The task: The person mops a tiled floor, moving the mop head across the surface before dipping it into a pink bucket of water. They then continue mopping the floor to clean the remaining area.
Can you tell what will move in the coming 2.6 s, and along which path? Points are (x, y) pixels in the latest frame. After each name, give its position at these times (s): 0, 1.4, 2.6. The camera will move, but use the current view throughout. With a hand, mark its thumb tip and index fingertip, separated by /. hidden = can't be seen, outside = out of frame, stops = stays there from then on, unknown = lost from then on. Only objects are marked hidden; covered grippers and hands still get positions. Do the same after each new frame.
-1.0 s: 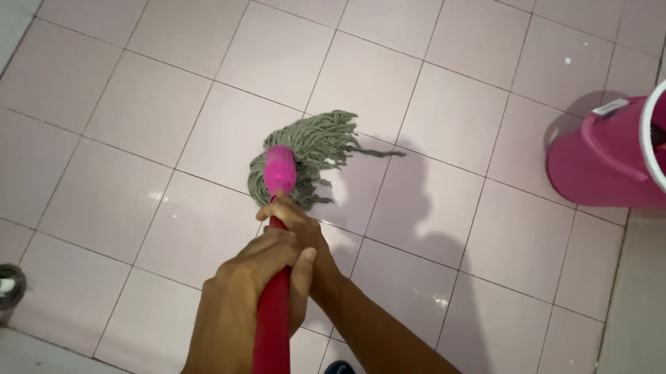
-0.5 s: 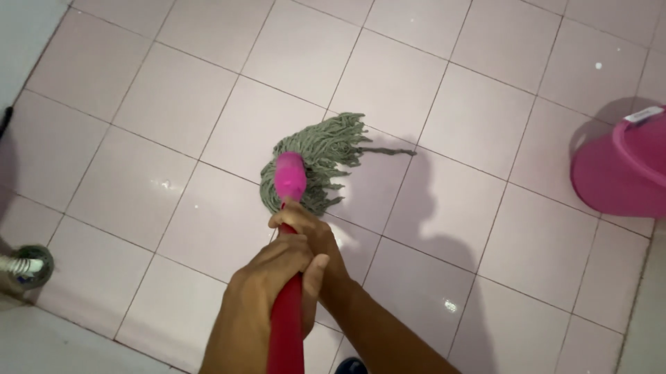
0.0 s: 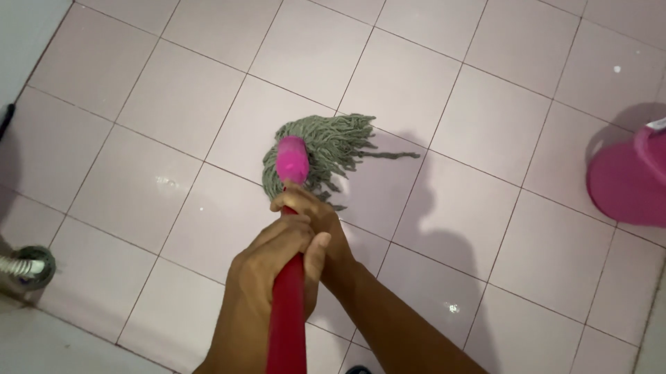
left hand: (320, 240)/(310, 253) (318, 244)/(303, 257) (299, 244)/(309, 215)
right hand: (281, 218)/(281, 209) (281, 211)/(265, 211) (293, 218)/(280, 201)

